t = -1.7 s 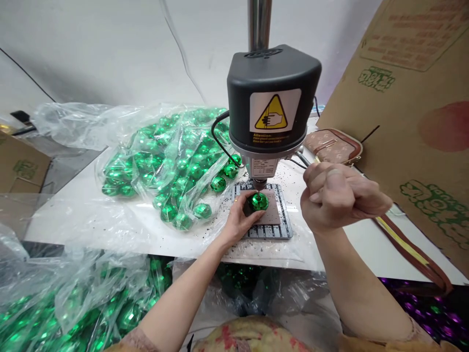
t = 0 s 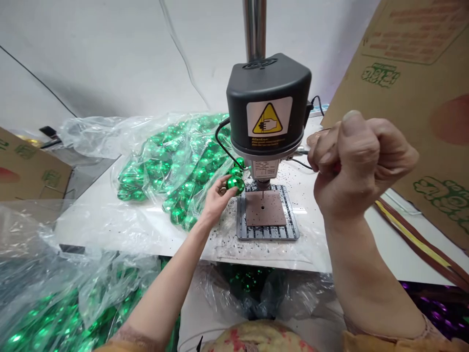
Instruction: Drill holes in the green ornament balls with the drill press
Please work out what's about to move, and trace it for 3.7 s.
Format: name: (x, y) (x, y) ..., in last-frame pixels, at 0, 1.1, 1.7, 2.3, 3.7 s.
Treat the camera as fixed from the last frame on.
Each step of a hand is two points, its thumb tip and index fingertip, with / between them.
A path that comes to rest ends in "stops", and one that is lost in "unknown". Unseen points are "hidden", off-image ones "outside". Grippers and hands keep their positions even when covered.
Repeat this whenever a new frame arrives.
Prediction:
shiny green ornament ball: (234, 183) (264, 203) (264, 204) (264, 204) hidden
left hand: (238, 186)/(231, 176) (269, 212)/(262, 193) (269, 212)/(261, 194) (270, 212)/(261, 194) (241, 180)/(241, 171)
right hand: (343, 118)/(335, 168) (341, 93)/(341, 148) (337, 150)/(334, 192) (318, 169)/(338, 201) (342, 109)/(334, 160)

